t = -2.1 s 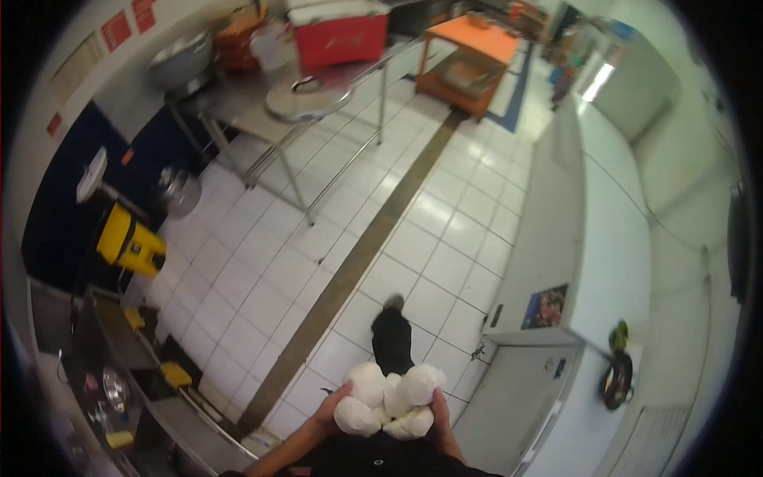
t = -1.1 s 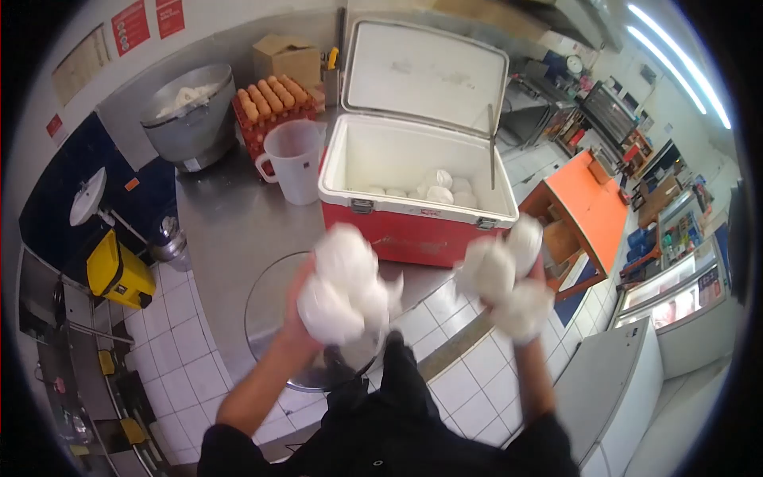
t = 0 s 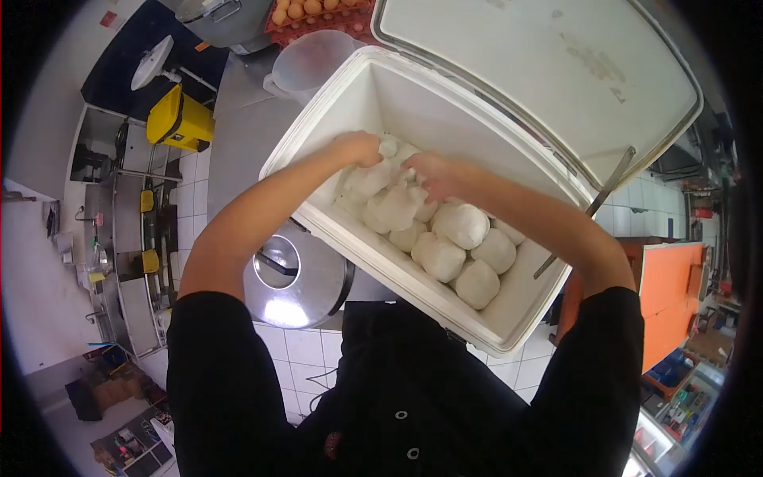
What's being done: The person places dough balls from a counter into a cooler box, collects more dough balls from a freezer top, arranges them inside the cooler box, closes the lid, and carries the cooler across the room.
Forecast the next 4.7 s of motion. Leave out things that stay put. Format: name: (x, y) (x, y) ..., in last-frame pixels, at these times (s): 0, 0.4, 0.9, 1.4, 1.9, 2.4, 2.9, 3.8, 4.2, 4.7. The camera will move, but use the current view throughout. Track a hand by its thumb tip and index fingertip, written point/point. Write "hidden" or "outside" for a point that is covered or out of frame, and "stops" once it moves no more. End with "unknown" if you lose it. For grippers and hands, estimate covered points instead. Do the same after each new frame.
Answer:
left hand: (381, 159)/(373, 143) (370, 202)/(390, 164) (348, 209)/(372, 182) (355, 202)/(362, 185) (364, 192)/(374, 165) (376, 121)/(383, 122) (281, 221)/(264, 183) (266, 297)/(259, 283) stops
right hand: (400, 165)/(412, 172) (415, 244)/(412, 205) (411, 175)/(396, 153) (422, 159)/(404, 145) (411, 149)/(391, 146) (368, 160)/(366, 131) (368, 176)/(343, 169) (394, 159)/(377, 141) (385, 160)/(371, 140) (382, 150)/(379, 140)

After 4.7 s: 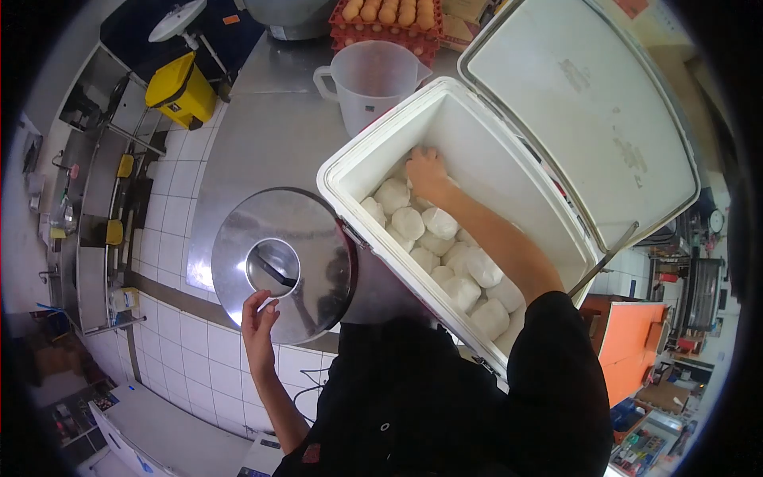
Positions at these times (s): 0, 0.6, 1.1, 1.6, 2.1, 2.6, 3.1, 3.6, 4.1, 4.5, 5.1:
white wrapped dough ball: hidden hidden hidden hidden (509, 237) (509, 237) (509, 237) (509, 237) (504, 236) (499, 235) (410, 178)
left hand: (271, 306)/(264, 292) (281, 301)/(275, 288) (283, 311)/(276, 296) (283, 301)/(279, 287) (282, 301)/(278, 287) (285, 302)/(281, 287) (286, 299)/(283, 286) (288, 301)/(284, 288) (310, 285)/(305, 270) (294, 295)/(291, 282) (276, 308)/(272, 294)
right hand: (418, 178)/(417, 168) (416, 193)/(408, 161) (406, 182)/(400, 176) (460, 238)/(439, 220) (433, 234)/(421, 211) (415, 220)/(400, 207) (370, 228)/(376, 192) (382, 218)/(381, 211) (448, 228)/(438, 218) (515, 258)/(493, 232) (413, 194)/(397, 176)

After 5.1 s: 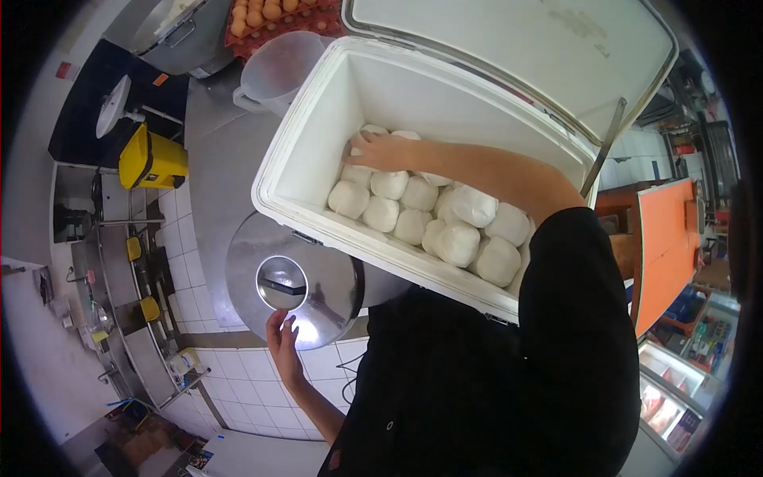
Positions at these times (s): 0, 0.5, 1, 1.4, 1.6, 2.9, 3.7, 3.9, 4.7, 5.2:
white wrapped dough ball: (473, 205) (469, 193) (349, 192) stops
white wrapped dough ball: (458, 243) (458, 243) (458, 243) (455, 242) (398, 221) (384, 214) stops
white wrapped dough ball: (508, 224) (508, 224) (508, 224) (508, 224) (508, 224) (497, 220) (429, 192) stops
white wrapped dough ball: hidden hidden hidden (513, 187) (513, 187) (513, 187) (511, 188) (508, 191) (414, 224) (414, 224)
white wrapped dough ball: (497, 261) (497, 261) (497, 261) (497, 261) (497, 261) (497, 261) (497, 261) (497, 261) (490, 260) (367, 127)
left hand: (286, 322)/(280, 310) (296, 316)/(291, 306) (306, 316)/(299, 306) (306, 305)/(300, 295) (304, 309)/(297, 298) (296, 307)/(291, 297) (293, 309)/(289, 299) (294, 301)/(290, 291) (298, 302)/(295, 294) (290, 321)/(285, 311)
right hand: (375, 161)/(351, 152) (475, 221)/(446, 186) (367, 210)/(355, 186) (463, 260)/(426, 244) (421, 244)/(393, 224) (516, 240)/(485, 227) (513, 208)/(489, 193) (521, 215)/(486, 192) (507, 282)/(475, 259) (369, 128)/(342, 123)

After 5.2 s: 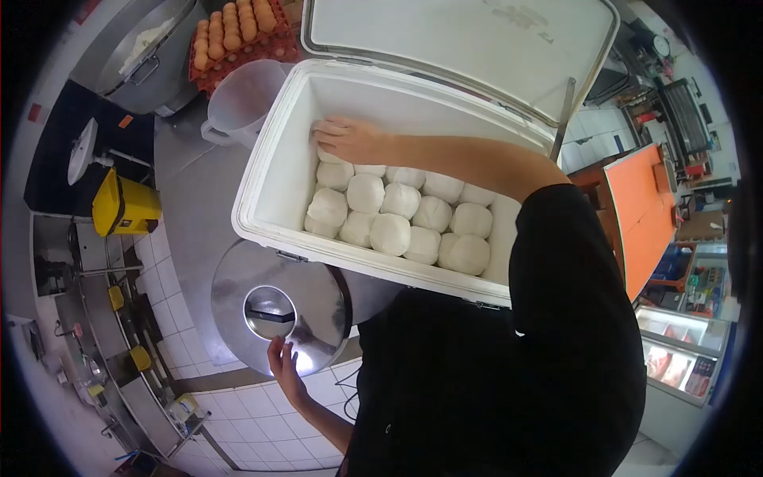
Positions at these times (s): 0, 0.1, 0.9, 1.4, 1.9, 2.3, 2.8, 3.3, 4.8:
red cooler box with hinged lid: (396, 181) (396, 181) (439, 192) (511, 208) (484, 218) (510, 265) (574, 332) (625, 353) (693, 296)
white wrapped dough ball: (334, 145) (335, 146) (350, 148) hidden hidden hidden hidden hidden hidden
left hand: (284, 347)/(277, 338) (278, 351)/(272, 343) (204, 297)/(193, 280) (190, 161)/(226, 149) (258, 131)/(290, 124) (284, 165)/(316, 161) (544, 230)/(527, 227) (646, 295)/(632, 291) (709, 274)/(705, 276)

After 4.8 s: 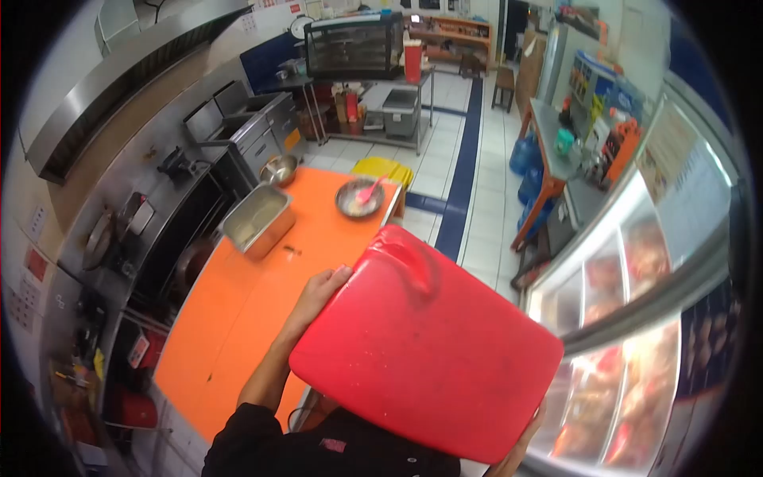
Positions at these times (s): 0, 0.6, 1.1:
red cooler box with hinged lid: (423, 346) (482, 140) (451, 89)
left hand: (345, 266)/(353, 283) (432, 113)/(433, 125) (414, 75)/(414, 84)
right hand: (545, 401)/(527, 385) (559, 155)/(548, 158) (504, 95)/(498, 97)

